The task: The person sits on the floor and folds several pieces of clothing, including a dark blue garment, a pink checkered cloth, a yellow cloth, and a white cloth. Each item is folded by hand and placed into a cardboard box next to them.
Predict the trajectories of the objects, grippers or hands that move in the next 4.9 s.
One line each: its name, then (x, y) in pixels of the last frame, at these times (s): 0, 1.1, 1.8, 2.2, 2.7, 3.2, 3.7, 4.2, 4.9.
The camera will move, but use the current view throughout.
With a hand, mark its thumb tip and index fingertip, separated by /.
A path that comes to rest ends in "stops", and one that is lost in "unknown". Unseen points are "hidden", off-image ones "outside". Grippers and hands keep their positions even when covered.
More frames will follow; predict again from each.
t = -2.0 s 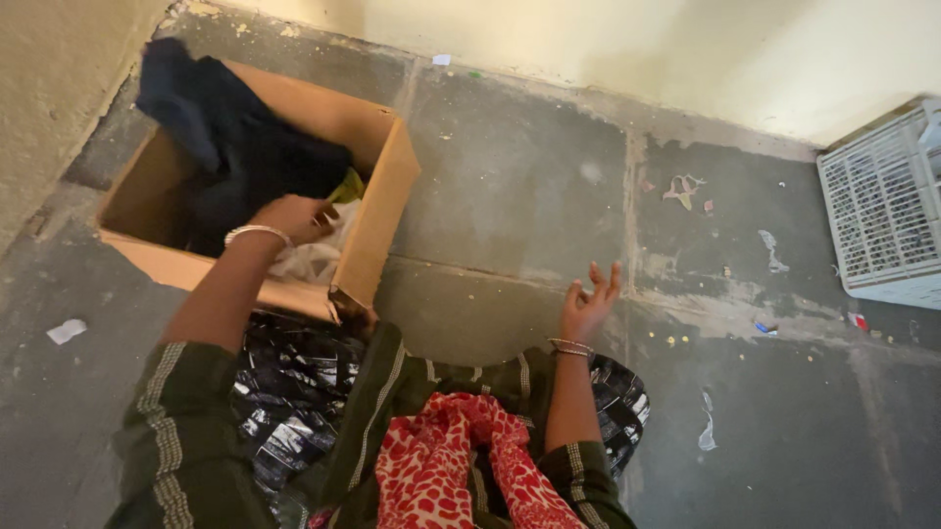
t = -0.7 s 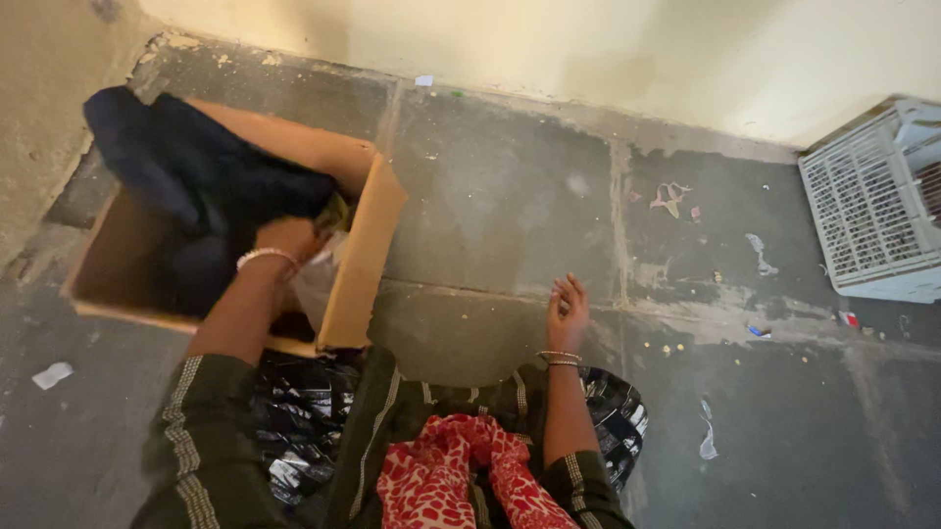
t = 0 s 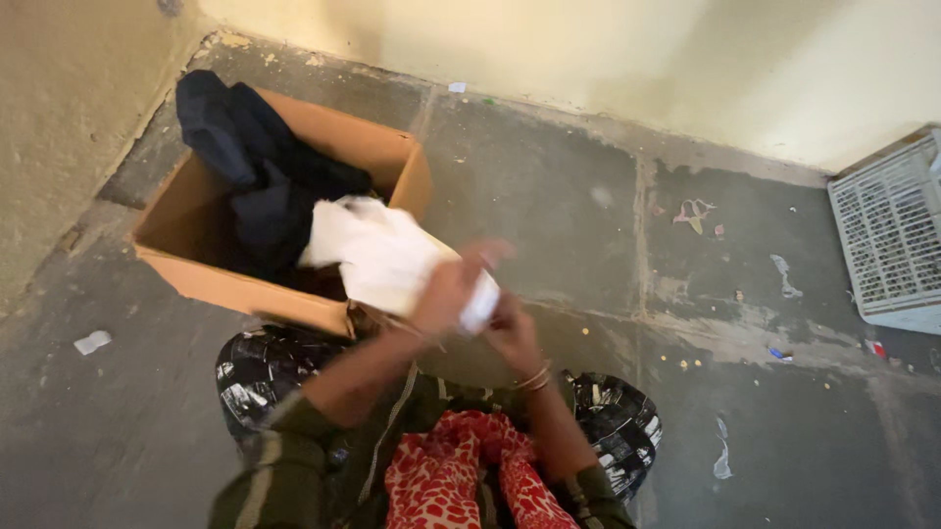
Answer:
white cloth: (394, 262) (549, 312) (529, 292) (501, 305) (448, 318) (481, 331) (504, 251) (514, 293) (504, 300)
left hand: (484, 261)/(504, 254) (507, 358)/(505, 324) (441, 264)/(447, 263) (411, 227)/(422, 238) (483, 319)/(493, 317) (443, 307)/(448, 284) (387, 148)/(392, 127) (503, 228)/(511, 208) (435, 275)/(434, 271)
right hand: (478, 329)/(480, 292) (610, 332)/(561, 277) (579, 312)/(582, 294) (632, 300)/(632, 297) (528, 349)/(569, 274) (573, 323)/(581, 305) (648, 317)/(653, 302) (620, 329)/(626, 325) (581, 342)/(593, 340)

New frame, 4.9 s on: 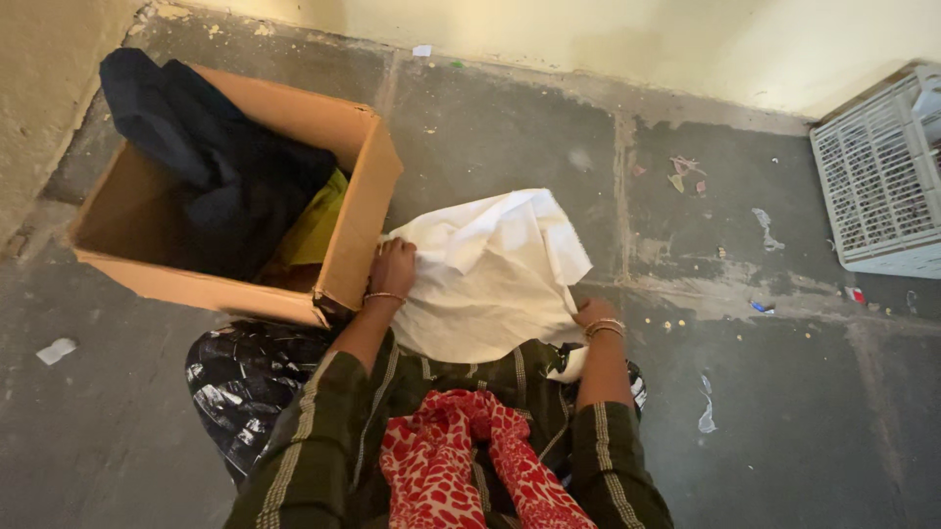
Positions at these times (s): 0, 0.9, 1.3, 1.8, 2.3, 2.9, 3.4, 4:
white cloth: (485, 275) (511, 282) (522, 285) (528, 281) (530, 280) (533, 282) (556, 232) (519, 221)
left hand: (411, 253)/(411, 249) (410, 244)/(410, 239) (399, 249)/(364, 235) (411, 254)/(400, 234) (414, 267)/(397, 237) (435, 236)/(440, 234) (377, 138)/(378, 122) (329, 129)/(319, 87)
right hand: (564, 312)/(576, 309) (634, 273)/(635, 276) (671, 289)/(687, 279) (685, 308)/(684, 289) (676, 302)/(687, 291) (680, 302)/(687, 287) (716, 278)/(741, 256) (738, 253)/(750, 237)

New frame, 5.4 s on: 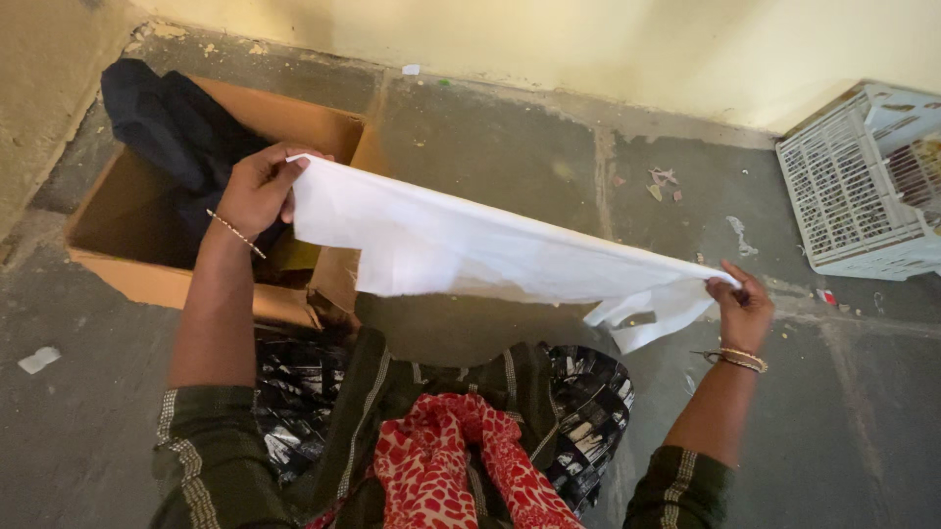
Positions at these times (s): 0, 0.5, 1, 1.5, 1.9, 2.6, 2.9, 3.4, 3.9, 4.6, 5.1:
white cloth: (500, 250) (506, 263) (505, 274) (477, 268) (459, 293) (467, 336) (491, 270) (493, 217) (468, 262) stops
left hand: (303, 163)/(315, 157) (279, 185)/(282, 179) (366, 174)/(354, 169) (500, 304)/(496, 297) (490, 328)/(487, 315) (428, 291)/(437, 274) (422, 213)/(418, 205) (401, 252)/(414, 250) (402, 319)/(410, 303) (401, 331)/(405, 307) (402, 327)/(409, 303)
right hand: (712, 282)/(724, 266) (741, 303)/(746, 296) (674, 262)/(685, 289) (508, 293)/(500, 299) (485, 307)/(479, 317) (519, 338)/(513, 329) (580, 258)/(585, 248) (583, 283)/(578, 269) (572, 280)/(595, 271) (586, 278)/(593, 258) (593, 282)/(600, 254)

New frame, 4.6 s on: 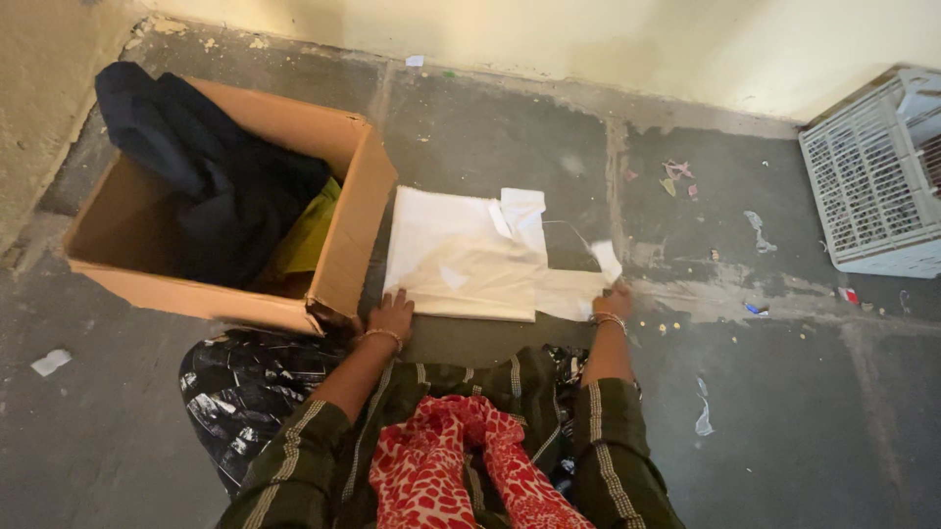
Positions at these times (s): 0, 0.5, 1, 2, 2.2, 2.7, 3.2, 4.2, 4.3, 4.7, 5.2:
right hand: (593, 276)/(602, 255) (601, 280)/(608, 251) (606, 270)/(632, 244) (537, 216)/(559, 222) (523, 215)/(530, 208) (520, 199)/(521, 183) (523, 173)/(524, 155) (540, 263)/(532, 259) (534, 253)/(532, 252) (542, 227)/(537, 227) (552, 201)/(554, 162)

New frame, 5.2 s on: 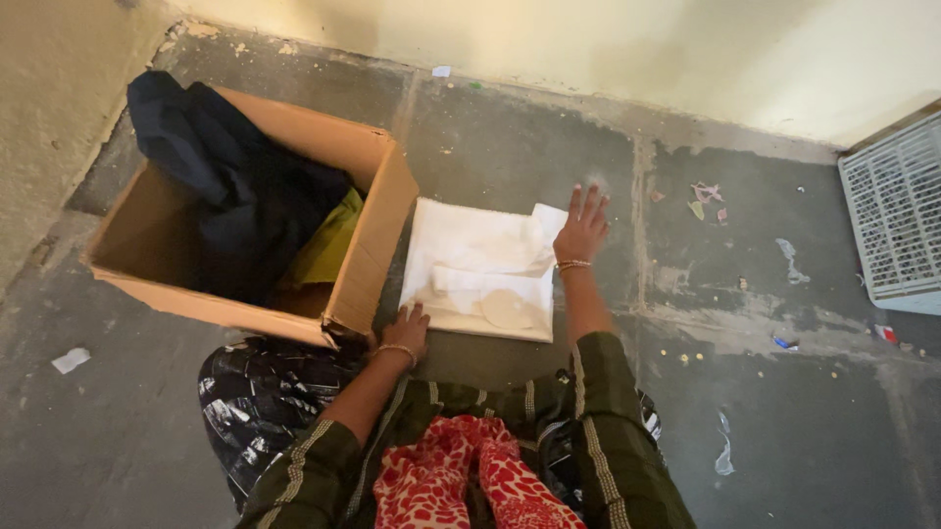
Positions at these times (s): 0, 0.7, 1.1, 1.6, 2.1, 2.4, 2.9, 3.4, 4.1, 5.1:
white cloth: (481, 270) (493, 273) (496, 277) (495, 280) (494, 282) (492, 279) (509, 282) (540, 295) (542, 294) (498, 280)
left hand: (424, 344)/(428, 315) (421, 300)/(408, 290) (422, 302)/(408, 293) (413, 294)/(403, 282) (425, 293)/(405, 275) (430, 287)/(403, 274) (477, 270)/(465, 271) (530, 353)/(535, 320) (487, 322)/(504, 296) (465, 342)/(463, 326)
right hand: (576, 221)/(580, 182) (561, 309)/(569, 319) (551, 305)/(564, 314) (548, 334)/(561, 339) (543, 332)/(549, 331) (557, 318)/(559, 307) (548, 297)/(537, 308) (555, 309)/(557, 308) (559, 308)/(582, 281) (523, 328)/(519, 313)

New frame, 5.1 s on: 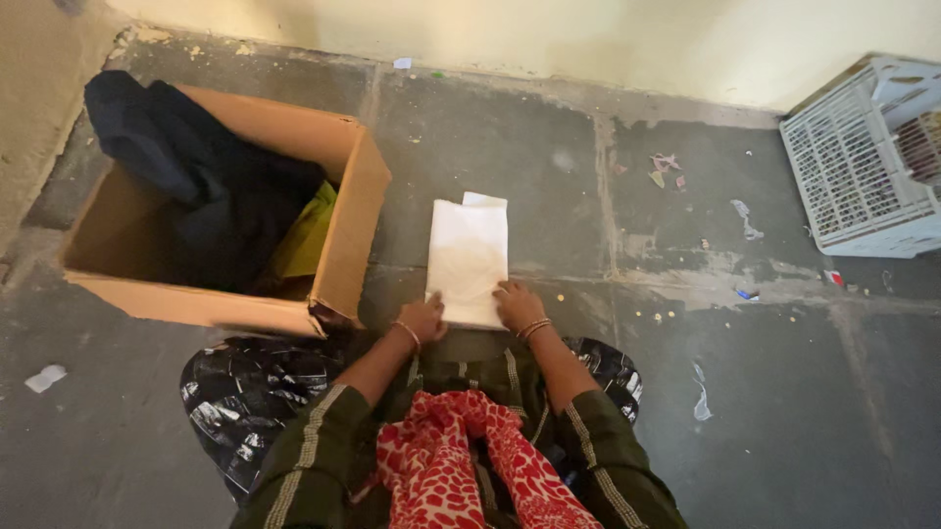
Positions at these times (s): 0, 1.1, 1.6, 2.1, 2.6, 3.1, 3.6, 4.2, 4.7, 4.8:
white cloth: (469, 262) (456, 274) (456, 270) (442, 259) (428, 230) (434, 212) (430, 204) stops
dark blue garment: (204, 178) (204, 178) (204, 178) (204, 178) (204, 178) (204, 178) (183, 142) (205, 169) (429, 231) (467, 258)
left hand: (443, 323)/(439, 308) (422, 259)/(419, 250) (426, 269)/(411, 260) (480, 319)/(472, 281) (421, 257)/(438, 232) (448, 257)/(460, 230) (247, 199)/(225, 126) (239, 203)/(234, 189) (451, 318)/(447, 287) (479, 345)/(476, 326)
right hand: (497, 304)/(492, 290) (478, 279)/(483, 272) (477, 276)/(486, 272) (526, 247)/(535, 235) (527, 249)/(539, 236) (528, 257)/(537, 246) (524, 254)/(534, 240) (524, 253)/(532, 242) (515, 251)/(489, 245) (524, 259)/(500, 249)

